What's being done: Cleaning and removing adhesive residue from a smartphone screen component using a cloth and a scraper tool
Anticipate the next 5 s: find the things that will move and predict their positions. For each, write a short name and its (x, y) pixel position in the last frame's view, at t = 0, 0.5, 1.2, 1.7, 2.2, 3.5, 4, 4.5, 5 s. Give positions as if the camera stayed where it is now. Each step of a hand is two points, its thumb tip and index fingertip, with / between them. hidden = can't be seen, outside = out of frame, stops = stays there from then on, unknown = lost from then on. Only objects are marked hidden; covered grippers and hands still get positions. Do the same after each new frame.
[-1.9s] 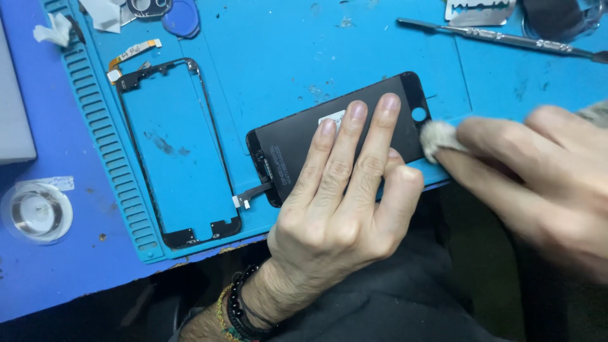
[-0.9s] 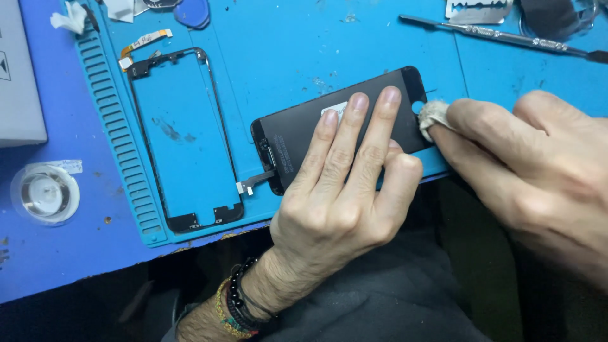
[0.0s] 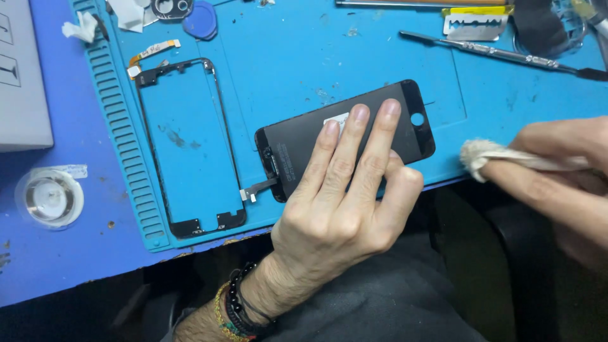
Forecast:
off-white cleaning cloth: (485, 156) (441, 156) (442, 149) (446, 154) (449, 153) (446, 130) (435, 127) (423, 101) (434, 130)
right hand: (480, 161)/(516, 210) (482, 190)/(440, 147) (491, 184)/(441, 145) (489, 188)/(439, 146) (500, 188)/(443, 140) (456, 155)/(476, 151) (472, 143)/(426, 120) (446, 124)/(413, 91) (451, 157)/(422, 116)

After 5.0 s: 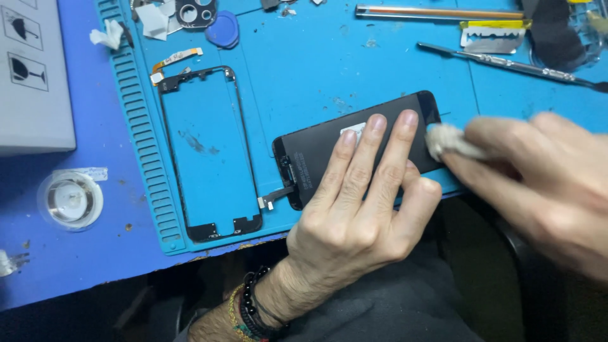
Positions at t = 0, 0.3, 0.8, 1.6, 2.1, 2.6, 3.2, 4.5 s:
off-white cleaning cloth: (448, 142) (445, 124) (447, 130) (430, 91) (433, 93) (445, 98) (440, 94) (554, 101)
left hand: (410, 163)/(403, 186) (416, 164)/(405, 188) (417, 164)/(405, 185) (415, 151)/(403, 172) (415, 152)/(404, 172) (410, 152)/(402, 177) (410, 150)/(401, 172) (412, 146)/(401, 180)
right hand: (465, 168)/(436, 128) (468, 163)/(436, 120) (477, 156)/(437, 128) (469, 134)/(427, 94) (475, 133)/(431, 92) (497, 119)/(436, 90) (508, 108)/(434, 86) (522, 124)/(566, 124)

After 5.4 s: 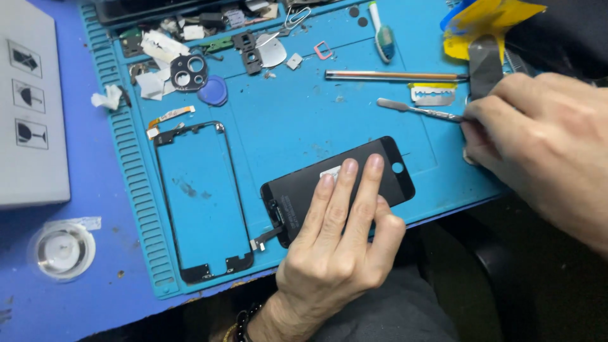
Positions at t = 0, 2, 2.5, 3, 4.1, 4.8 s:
black smartphone screen panel: (338, 192) (329, 177) (331, 180) (332, 183) (328, 181) (328, 181)
metal scraper tool: (445, 116) hidden hidden (518, 144) (457, 163) (458, 181)
left hand: (381, 195)/(377, 217) (367, 189)/(369, 201) (373, 179)/(371, 200) (379, 187)/(373, 202) (365, 183)/(369, 198) (370, 183)/(367, 200)

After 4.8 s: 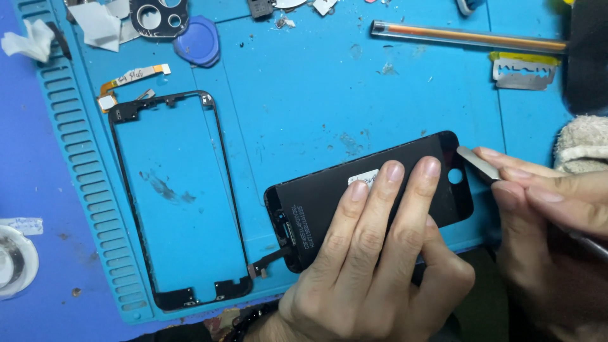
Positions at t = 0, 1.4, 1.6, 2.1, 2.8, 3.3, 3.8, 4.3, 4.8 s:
black smartphone screen panel: (369, 200) (370, 199) (373, 200) (372, 203) (369, 203) (367, 203) (368, 203) (369, 201) (383, 199)
metal scraper tool: (518, 193) (520, 186) (521, 183) (539, 128) (515, 130) (510, 132) (515, 130) (511, 130) (567, 130)
left hand: (437, 216)/(425, 235) (440, 210)/(429, 234) (442, 210)/(431, 234) (446, 221)/(431, 235) (438, 223)/(426, 240) (439, 225)/(425, 242) (438, 225)/(424, 241) (437, 224)/(426, 240) (455, 216)/(445, 239)
right hand: (507, 178)/(515, 186) (507, 174)/(500, 182) (512, 167)/(511, 178) (542, 113)/(519, 110) (510, 118)/(493, 124) (503, 120)/(494, 127) (510, 117)/(497, 123) (504, 116)/(491, 121) outside/(572, 119)

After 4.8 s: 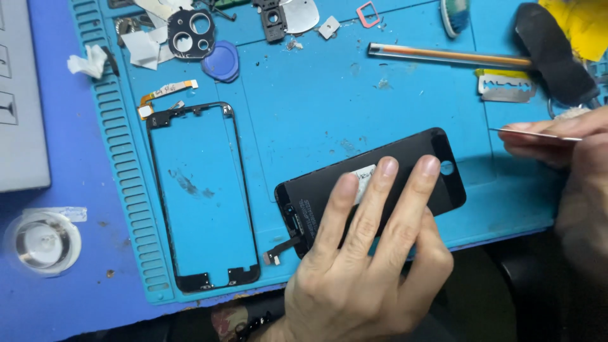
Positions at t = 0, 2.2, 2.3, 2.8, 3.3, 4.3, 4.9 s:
black smartphone screen panel: (371, 193) (373, 238) (377, 241) (381, 247) (387, 255) (384, 245) (379, 241)
off-white cleaning cloth: (573, 114) (573, 114) (578, 132) (594, 183) (471, 162) (338, 166) hidden
metal scraper tool: (551, 136) (575, 135) hidden hidden hidden hidden hidden
left hand: (433, 208)/(424, 229) (395, 327)/(373, 235) (332, 268)/(372, 226) (378, 262)/(385, 243) (411, 310)/(423, 270) (417, 264)/(416, 244) (407, 258)/(406, 239)
right hand: (594, 131)/(556, 126) (550, 146)/(564, 116) (532, 154)/(552, 110) (542, 179)/(554, 174) (473, 204)/(494, 156) (512, 191)/(436, 168) (453, 167)/(389, 153)

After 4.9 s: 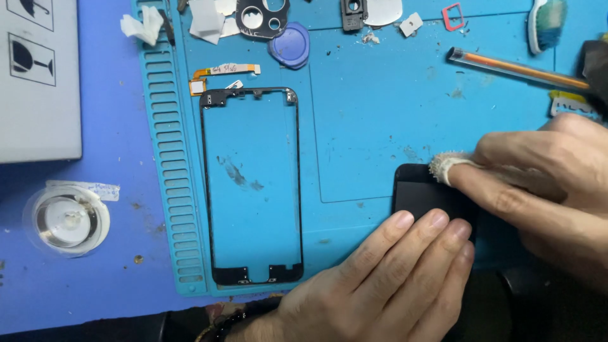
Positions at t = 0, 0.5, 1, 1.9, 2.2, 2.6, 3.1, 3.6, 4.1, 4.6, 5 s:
black smartphone screen panel: (435, 252) (429, 253) (426, 253) (420, 255) (421, 257) (427, 258) (431, 257) (437, 259) stops
off-white cleaning cloth: (454, 165) (431, 165) (421, 164) (440, 165) (422, 169) (450, 172) (466, 171) (482, 175) (491, 178) (493, 184) (479, 172)
left hand: (467, 274)/(468, 254) (456, 288)/(463, 251) (453, 292)/(461, 260) (452, 285)/(459, 254) (443, 300)/(458, 257) (460, 286)/(464, 256) (463, 288)/(473, 256) (469, 293)/(479, 256) (470, 289)/(479, 257) (469, 292)/(479, 257) (471, 296)/(481, 259)
right hand: (513, 183)/(447, 161) (526, 181)/(456, 164) (518, 176)/(446, 164) (511, 178)/(444, 165) (473, 207)/(422, 168) (514, 179)/(445, 165) (542, 198)/(466, 163) (536, 213)/(478, 165) (535, 219)/(486, 170) (548, 218)/(490, 179) (540, 223)/(494, 179)

